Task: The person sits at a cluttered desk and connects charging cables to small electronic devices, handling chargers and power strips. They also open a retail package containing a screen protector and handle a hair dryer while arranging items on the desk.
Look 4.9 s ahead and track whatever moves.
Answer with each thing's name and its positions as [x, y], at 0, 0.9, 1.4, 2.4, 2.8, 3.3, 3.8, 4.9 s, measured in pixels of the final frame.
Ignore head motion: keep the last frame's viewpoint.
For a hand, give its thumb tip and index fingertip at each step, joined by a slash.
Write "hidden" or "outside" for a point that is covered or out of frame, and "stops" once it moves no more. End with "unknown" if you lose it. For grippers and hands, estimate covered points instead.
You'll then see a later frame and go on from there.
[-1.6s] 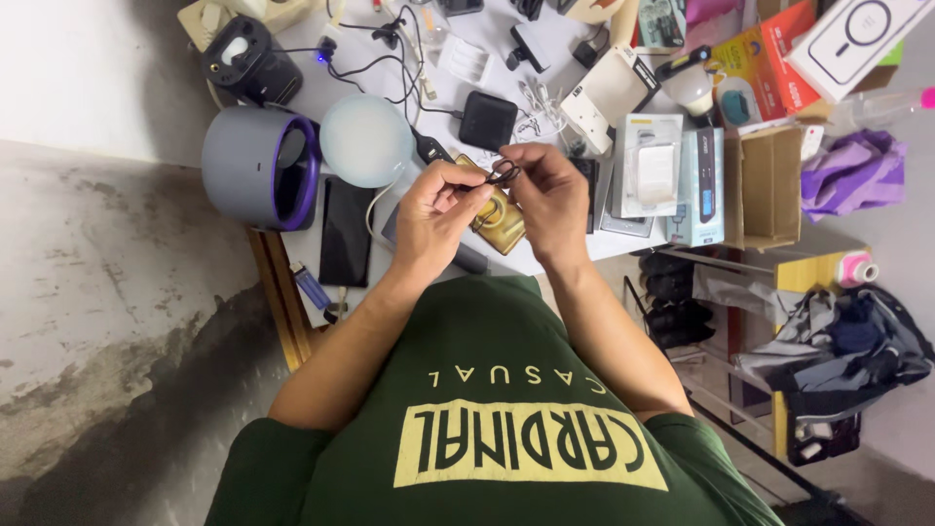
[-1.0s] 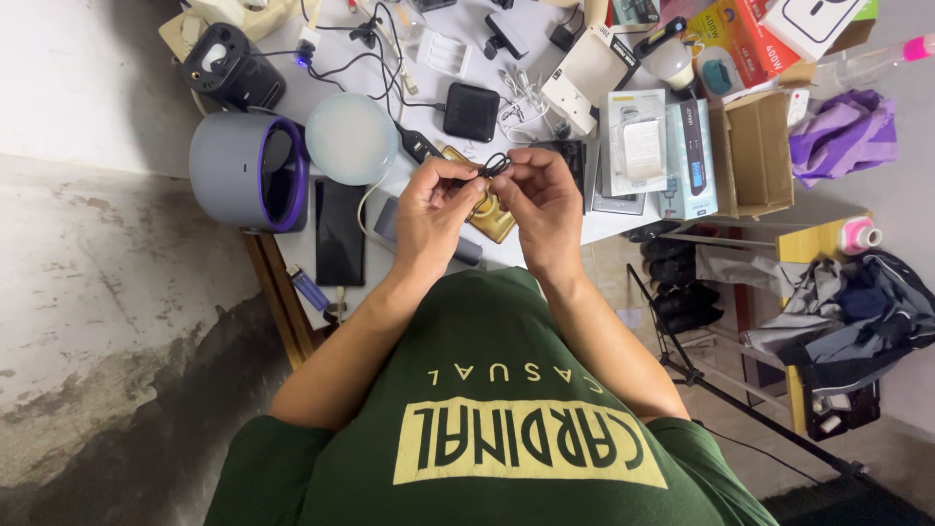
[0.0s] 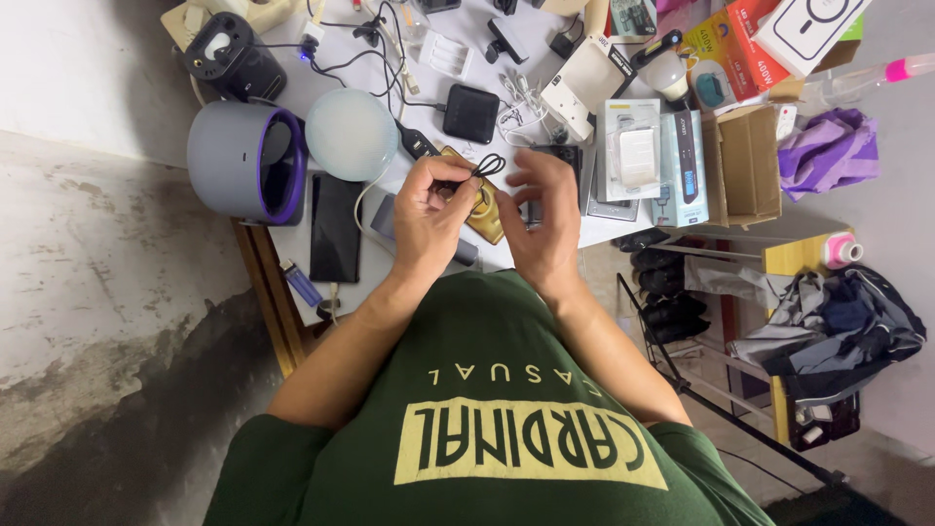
short coiled black cable: [485, 168] [489, 178] [487, 189] [488, 197] [491, 200] [485, 197] [498, 212] [502, 229]
left hand: [476, 183]/[465, 178] [477, 189]/[471, 183] [476, 199]/[476, 196] [485, 206]/[486, 193] [487, 210]/[485, 199] [483, 206]/[478, 193] [492, 221]/[490, 211] [497, 225]/[496, 217]
right hand: [500, 197]/[519, 157] [489, 210]/[483, 183] [490, 206]/[490, 190] [503, 210]/[511, 201] [513, 210]/[512, 204] [507, 217]/[512, 211] [515, 204]/[517, 202] [524, 222]/[510, 223]

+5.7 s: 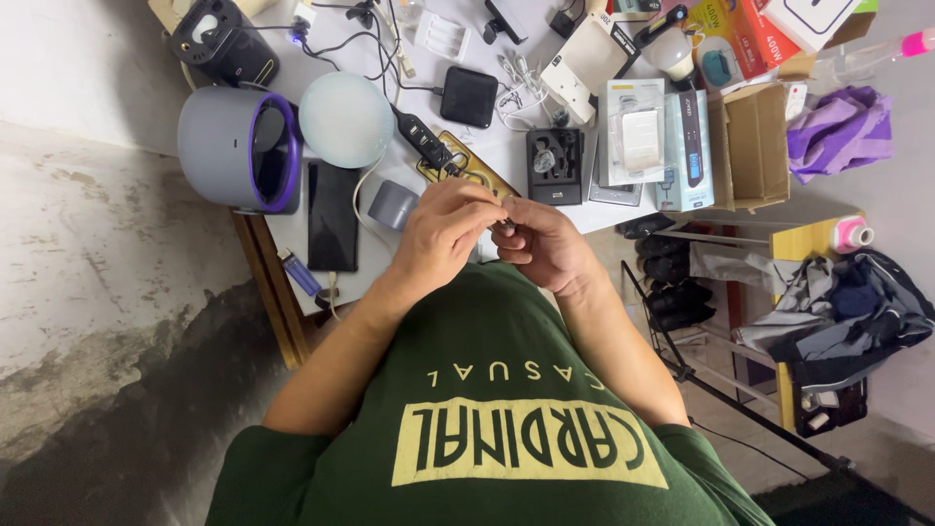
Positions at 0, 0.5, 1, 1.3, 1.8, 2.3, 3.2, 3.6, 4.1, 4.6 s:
short coiled black cable: [505, 224] [485, 190] [530, 100] [535, 47] [526, 57] [517, 67] [541, 35] outside outside outside
left hand: [491, 215]/[495, 211] [478, 201]/[474, 186] [446, 173]/[445, 156] [441, 168]/[444, 158] [436, 164]/[441, 155] [436, 169]/[443, 162] [435, 169]/[441, 160] [436, 165]/[442, 156] [432, 168]/[437, 161] [424, 167]/[430, 160]
right hand: [515, 205]/[511, 216] [492, 203]/[497, 201] [545, 97]/[550, 101] [546, 45]/[554, 44] [530, 67]/[541, 48] [521, 78]/[522, 48] [535, 43]/[540, 27] outside outside outside

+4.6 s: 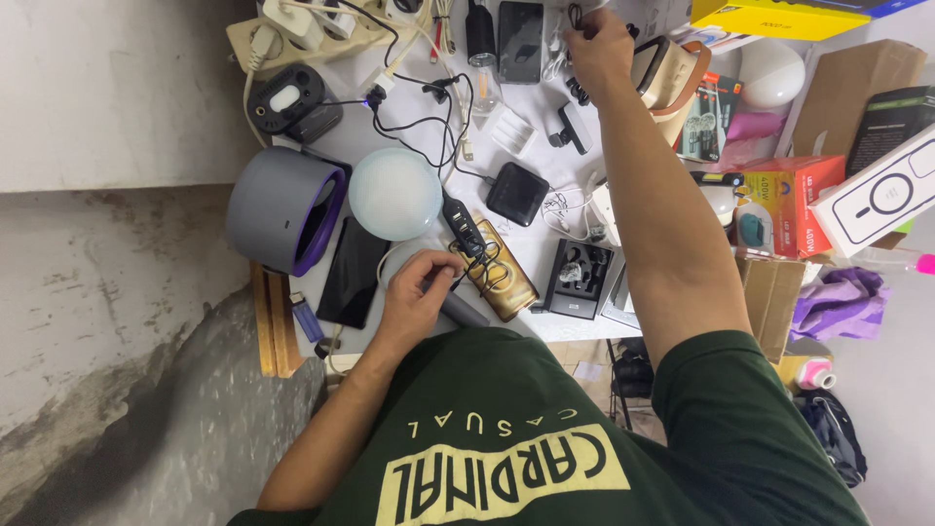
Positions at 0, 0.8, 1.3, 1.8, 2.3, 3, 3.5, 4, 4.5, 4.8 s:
black rectangular screen device: [520, 42] [520, 42] [521, 26] [522, 29] [579, 73] [657, 314] [636, 317] [633, 297] [652, 291] [643, 281]
small translucent plastic packet with white label: [670, 279] [670, 279] [670, 279] [670, 279] [670, 279] [670, 279] [670, 279] [670, 279] [685, 277] [681, 230]
left hand: [450, 269]/[458, 264] [438, 267]/[448, 265] [436, 268]/[445, 263] [438, 269]/[447, 265] [466, 277]/[474, 274] [512, 313]/[520, 308] [517, 315]/[524, 310] [515, 318]/[521, 310] stops
right hand: [569, 31]/[582, 27] [503, 54]/[550, 34] [498, 65]/[550, 38] [499, 69]/[542, 55] [588, 69]/[595, 69] [665, 342]/[681, 305] [649, 338]/[651, 325] [654, 321]/[651, 303] [671, 313]/[671, 296] [663, 300]/[660, 289]

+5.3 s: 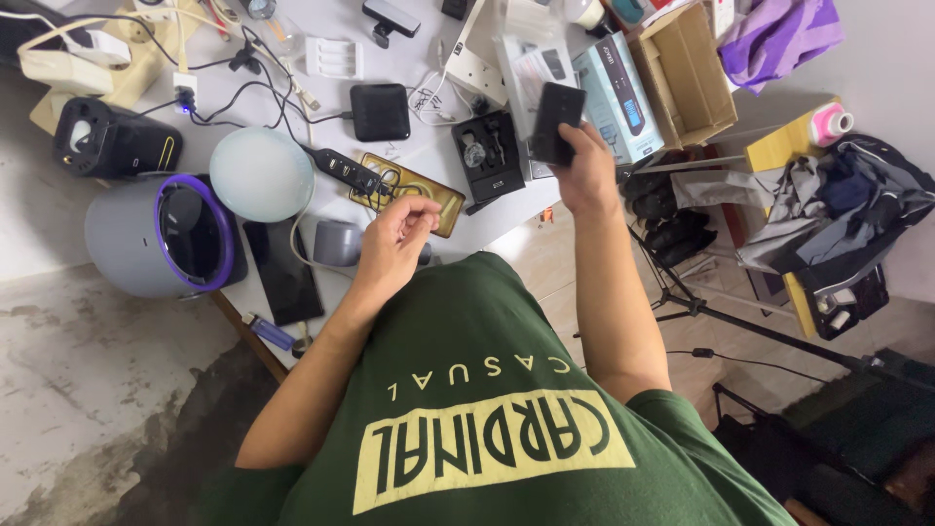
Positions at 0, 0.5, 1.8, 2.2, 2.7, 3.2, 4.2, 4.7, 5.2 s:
black rectangular screen device: [557, 124] [528, 127] [568, 209] [581, 238] [498, 241] [542, 171] [506, 150] [473, 164] [471, 164]
open white box tray with grey insert: [549, 146] [549, 146] [549, 146] [575, 164] [463, 142] [431, 134] [464, 155] [458, 159] [454, 158]
white screen projector box sleeve: [535, 79] [514, 65] stops
small translucent plastic packet with white label: [529, 20] [509, 18] stops
left hand: [430, 216]/[436, 208] [420, 219]/[425, 209] [428, 218]/[433, 209] [439, 220]/[444, 211] [439, 165]/[453, 140] [405, 166]/[417, 142] [442, 181]/[451, 168] [441, 180]/[451, 167] [455, 194]/[441, 161]
right hand: [567, 126]/[557, 118] [540, 133]/[535, 119] [579, 212]/[567, 189] [596, 248]/[586, 216] [522, 250]/[510, 225] [558, 178]/[542, 142] [519, 162]/[522, 143] [486, 177]/[495, 152] [481, 174]/[500, 139]

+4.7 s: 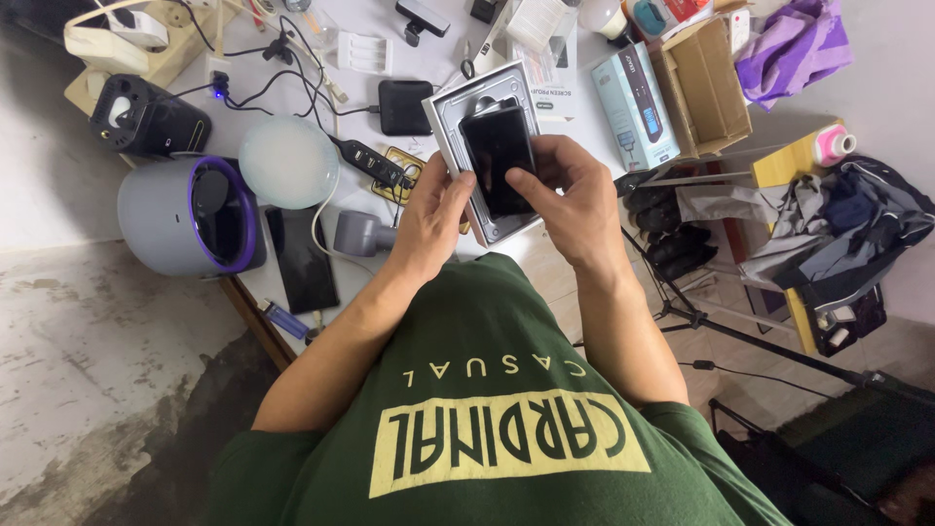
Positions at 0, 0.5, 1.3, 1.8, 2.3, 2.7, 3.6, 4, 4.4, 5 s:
black rectangular screen device: [500, 161] [499, 160] [488, 156] [488, 160] [482, 158] [491, 136] [608, 186] [638, 194] [641, 193] [646, 181]
open white box tray with grey insert: [489, 153] [485, 153] [484, 148] [483, 154] [478, 154] [485, 130] [606, 183] [637, 190] [641, 190] [644, 179]
white screen projector box sleeve: [544, 73] [544, 73] [544, 73] [544, 73] [544, 73] [544, 73] [544, 73] [544, 73] [562, 74] [547, 120]
left hand: [468, 175]/[477, 163] [479, 190]/[467, 157] [476, 187]/[463, 153] [478, 187]/[464, 150] [473, 182]/[461, 152] [477, 161]/[467, 123] [518, 158]/[511, 152] [549, 107]/[514, 92] [547, 101]/[513, 94] [526, 128]/[533, 141]
right hand: [513, 174]/[522, 150] [508, 171]/[529, 136] [531, 187]/[533, 141] [528, 184]/[533, 148] [530, 189]/[533, 152] [608, 175]/[582, 165] [618, 229]/[612, 199] [646, 237]/[642, 207] [651, 238]/[643, 209] [664, 225]/[652, 196]

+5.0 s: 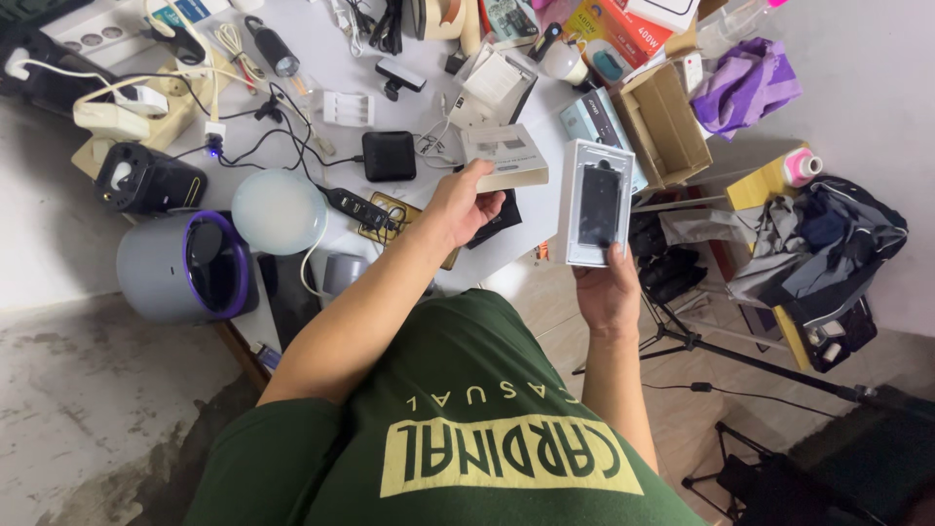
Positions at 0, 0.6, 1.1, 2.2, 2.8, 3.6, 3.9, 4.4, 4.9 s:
black rectangular screen device: [599, 206] [587, 205] [532, 211] [517, 218] [504, 255] [565, 176] [564, 176] [568, 164] [565, 168]
open white box tray with grey insert: [598, 205] [587, 202] [530, 206] [516, 215] [504, 254] [565, 176] [567, 175] [572, 164] [570, 168]
white screen projector box sleeve: [504, 155] [425, 99] [399, 84] [423, 80] [456, 101] [405, 117] [407, 119] [423, 129] [416, 127]
left hand: [488, 163]/[496, 175] [440, 164]/[434, 144] [421, 156]/[412, 130] [441, 167]/[427, 128] [464, 184]/[450, 149] [439, 175]/[406, 133] [448, 180]/[410, 136] [468, 191]/[428, 151] [462, 188]/[422, 150]
right hand: [619, 246]/[607, 220] [611, 251]/[600, 216] [567, 252]/[560, 211] [553, 259]/[548, 219] [556, 224]/[515, 215] [604, 218]/[595, 188] [592, 220]/[596, 188] [594, 210]/[605, 177] [590, 215]/[603, 182]

